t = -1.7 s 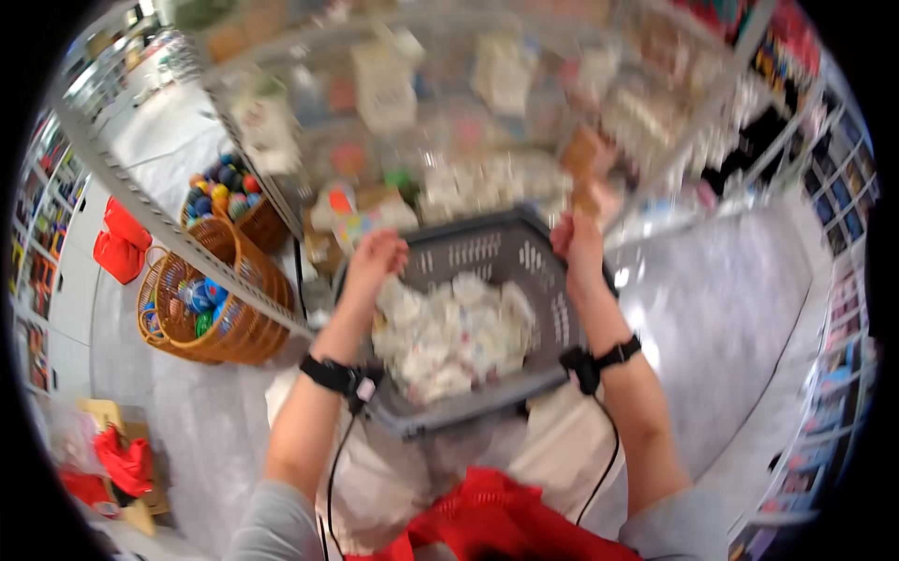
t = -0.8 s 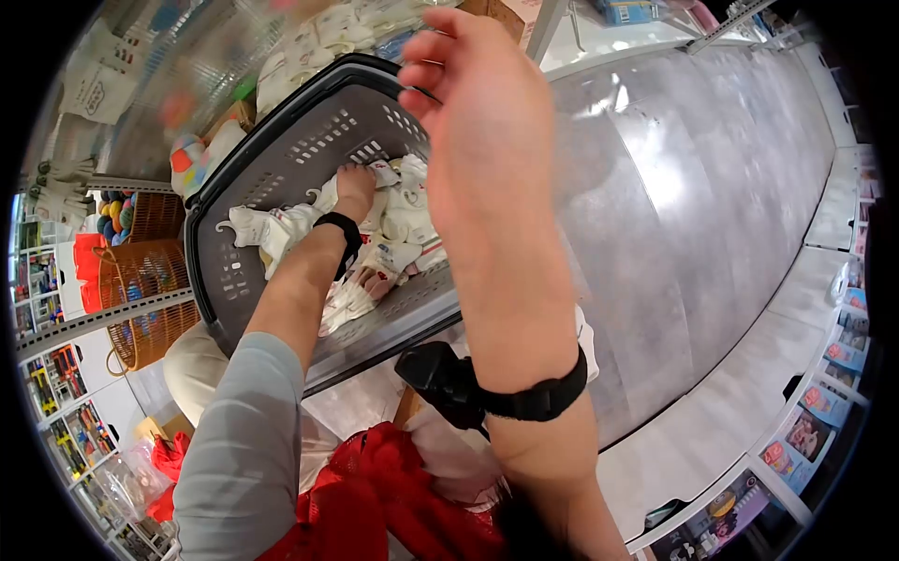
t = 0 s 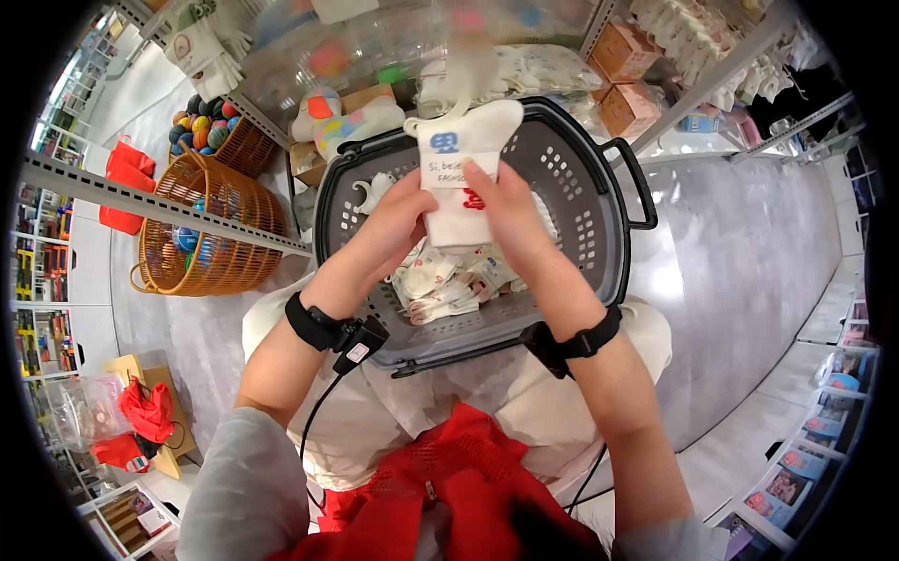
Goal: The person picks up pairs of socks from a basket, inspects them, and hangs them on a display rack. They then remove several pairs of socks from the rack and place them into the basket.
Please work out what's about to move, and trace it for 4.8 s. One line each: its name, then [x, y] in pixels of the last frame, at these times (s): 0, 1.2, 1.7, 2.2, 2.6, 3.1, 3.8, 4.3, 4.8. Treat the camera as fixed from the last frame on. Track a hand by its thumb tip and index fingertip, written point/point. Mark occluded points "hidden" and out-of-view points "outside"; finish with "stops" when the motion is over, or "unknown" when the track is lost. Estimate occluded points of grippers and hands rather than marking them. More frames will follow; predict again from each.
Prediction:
white sock pack with blue and red prints: [462, 175] [478, 126] [470, 113] [463, 115] [495, 96] [489, 146] [478, 173] [464, 203] hidden
left hand: [441, 190]/[456, 172] [476, 152]/[479, 139] [450, 119]/[457, 111] [415, 83]/[432, 81] [425, 87]/[438, 86] [481, 145]/[489, 135] [452, 106]/[482, 112] [423, 119]/[449, 113] unknown
right hand: [471, 163]/[458, 163] [490, 178]/[500, 144] [484, 149]/[487, 132] [492, 145]/[485, 136] [528, 137]/[532, 112] [506, 138]/[513, 120] [477, 157]/[482, 151] [460, 212]/[468, 188] outside

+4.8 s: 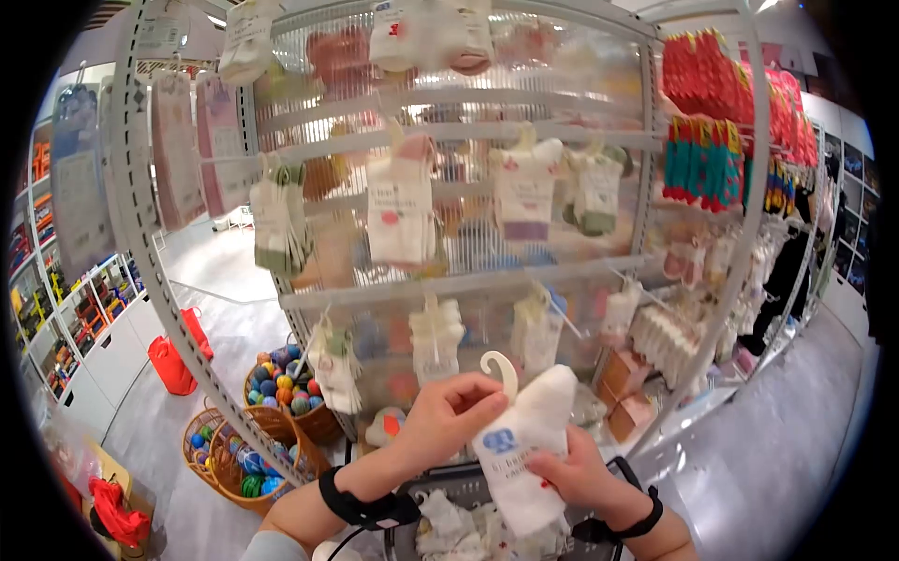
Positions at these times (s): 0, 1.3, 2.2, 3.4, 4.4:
white sock pack with blue and red prints: [523, 452] [393, 25] hidden hidden hidden
cream and pink sock pack with pink spot: hidden hidden hidden [497, 551] [490, 485]
left hand: [498, 404]/[506, 401] [130, 135]/[141, 137] [408, 440]/[407, 435] [494, 553]/[495, 546] [482, 487]/[472, 467]
right hand: [524, 459]/[518, 436] [401, 24]/[412, 36] [563, 457]/[553, 460] [603, 487]/[587, 489] [567, 483]/[562, 483]

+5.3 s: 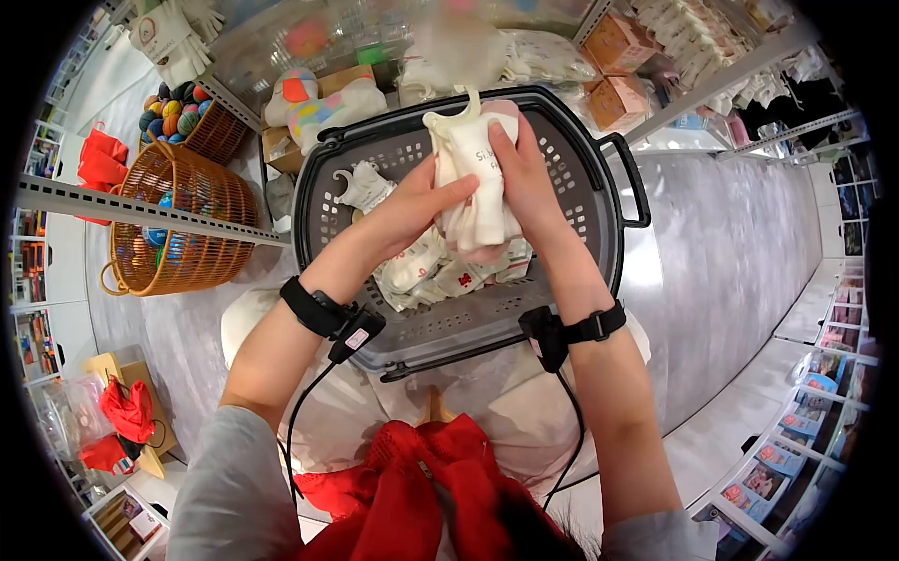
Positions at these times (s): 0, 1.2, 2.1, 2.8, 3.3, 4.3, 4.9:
cream and pink sock pack with pink spot: [478, 180] [504, 155] [464, 179] [446, 185] [454, 180] [458, 198] [450, 201]
cream and pink sock pack with green print: [444, 175] [390, 128] [405, 115] [399, 105] [414, 114] [408, 136] [405, 126]
left hand: [477, 177]/[478, 155] [357, 113]/[384, 110] [433, 161]/[442, 134] [417, 130]/[436, 127] [415, 130]/[430, 138] [426, 169]/[450, 165] [424, 169]/[445, 161]
right hand: [494, 125]/[493, 111] [518, 109]/[496, 115] [482, 131]/[458, 133] [454, 154]/[442, 150] [465, 141]/[451, 140] [458, 180]/[450, 170] [447, 185]/[444, 173]

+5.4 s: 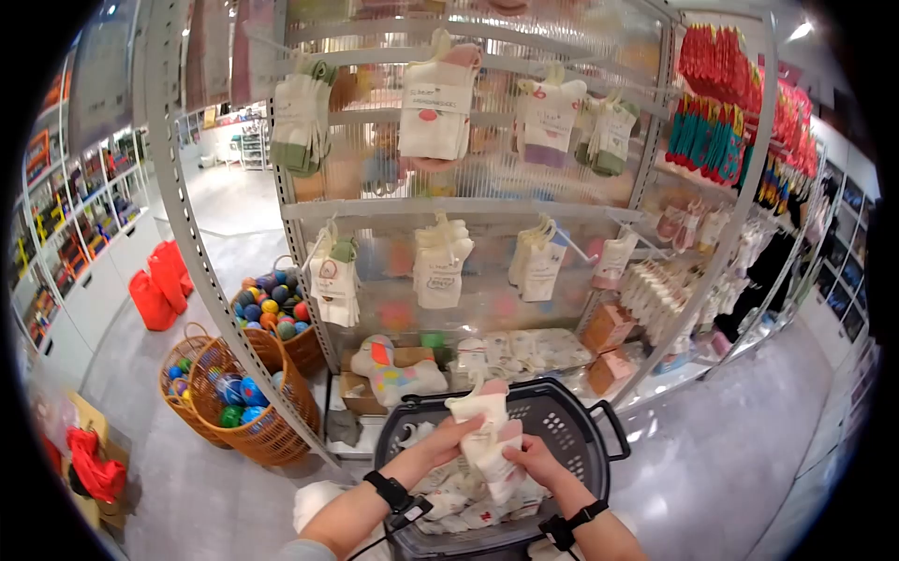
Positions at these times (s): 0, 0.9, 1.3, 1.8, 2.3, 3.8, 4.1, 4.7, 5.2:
cream and pink sock pack with pink spot: [496, 459] [395, 108] [407, 121] [423, 139] [442, 160] hidden hidden hidden hidden
cream and pink sock pack with green print: [479, 411] [428, 407] [424, 397] [456, 422] [495, 412] [417, 95] [455, 100] [456, 113] [456, 113]
left hand: [482, 421]/[491, 410] [411, 399]/[425, 395] [394, 384]/[417, 385] [431, 404]/[446, 410] [486, 426]/[486, 405] [400, 68]/[398, 82] [466, 72]/[435, 26] [483, 101]/[453, 56] [479, 434]/[515, 402]
right hand: [504, 448]/[499, 445] [445, 65]/[460, 82] [427, 278]/[448, 247] [458, 425]/[459, 426] [519, 423]/[506, 413] [572, 428]/[564, 425] [566, 424]/[559, 423] [567, 406]/[560, 403] [555, 415]/[551, 414]

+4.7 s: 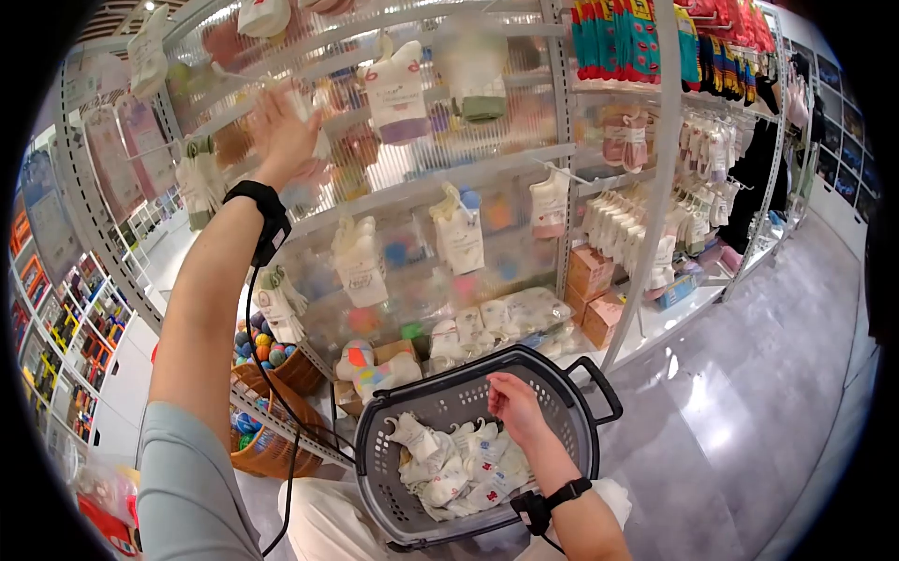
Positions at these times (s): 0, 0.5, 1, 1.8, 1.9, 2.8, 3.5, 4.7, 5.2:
white sock pack with blue and red prints: hidden hidden [471, 468] [491, 445] [484, 450] [145, 424] [445, 435] [425, 421] [436, 434]
left hand: [316, 112]/[275, 89] [364, 423]/[387, 389] [421, 479]/[422, 465] [484, 454]/[478, 444] [476, 457]/[473, 452] [114, 398]/[114, 387] [432, 421]/[433, 414] [404, 403]/[419, 404] [422, 412]/[432, 415]
right hand: [496, 381]/[490, 378] [487, 392]/[483, 391] [500, 431]/[510, 426] [530, 416]/[541, 416] [525, 419]/[536, 418] [443, 456]/[455, 438] [441, 426]/[446, 422] [438, 412]/[431, 414] [434, 420]/[435, 411]

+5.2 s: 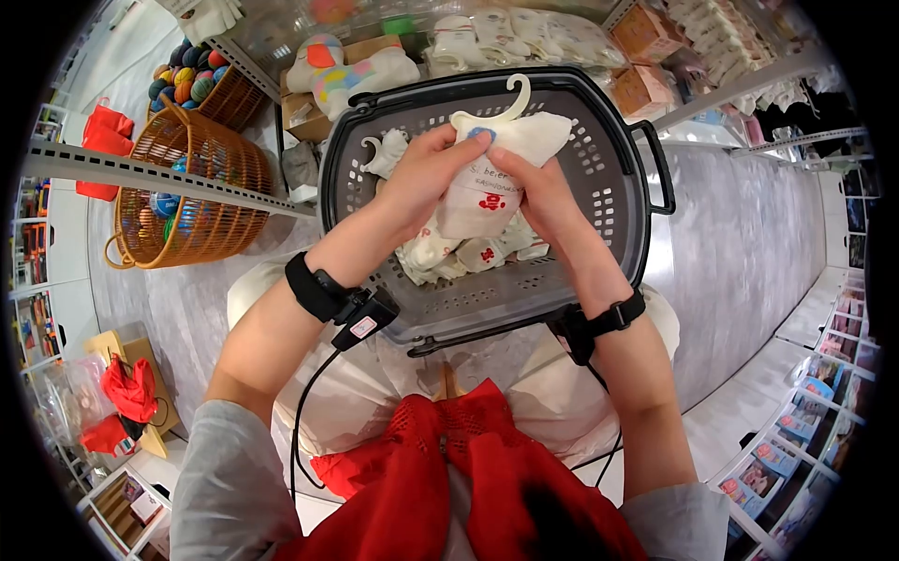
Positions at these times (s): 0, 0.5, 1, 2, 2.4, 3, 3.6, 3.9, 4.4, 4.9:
white sock pack with blue and red prints: [492, 175] [491, 165] [487, 157] [520, 175] [492, 146] [352, 128] [354, 152] [387, 162] [478, 178] [522, 188]
white sock pack with blue and red prints: [485, 252] [485, 252] [485, 252] [485, 252] [485, 252] [485, 252] [496, 208] [509, 121] [530, 246] [549, 223]
left hand: [485, 132]/[491, 141] [475, 118]/[483, 135] [471, 101]/[485, 117] [509, 166]/[508, 153] [495, 137]/[498, 141] [342, 101]/[355, 91] [337, 106]/[340, 89] [363, 110]/[381, 111] [469, 122]/[484, 138] [527, 155]/[543, 161]
right hand: [496, 150]/[488, 133] [491, 153]/[487, 137] [513, 133]/[500, 123] [547, 121]/[533, 118] [557, 118]/[532, 106] [518, 236]/[518, 226] [506, 190]/[512, 192] [593, 113]/[589, 132] [550, 118]/[546, 148] [576, 94]/[565, 117]

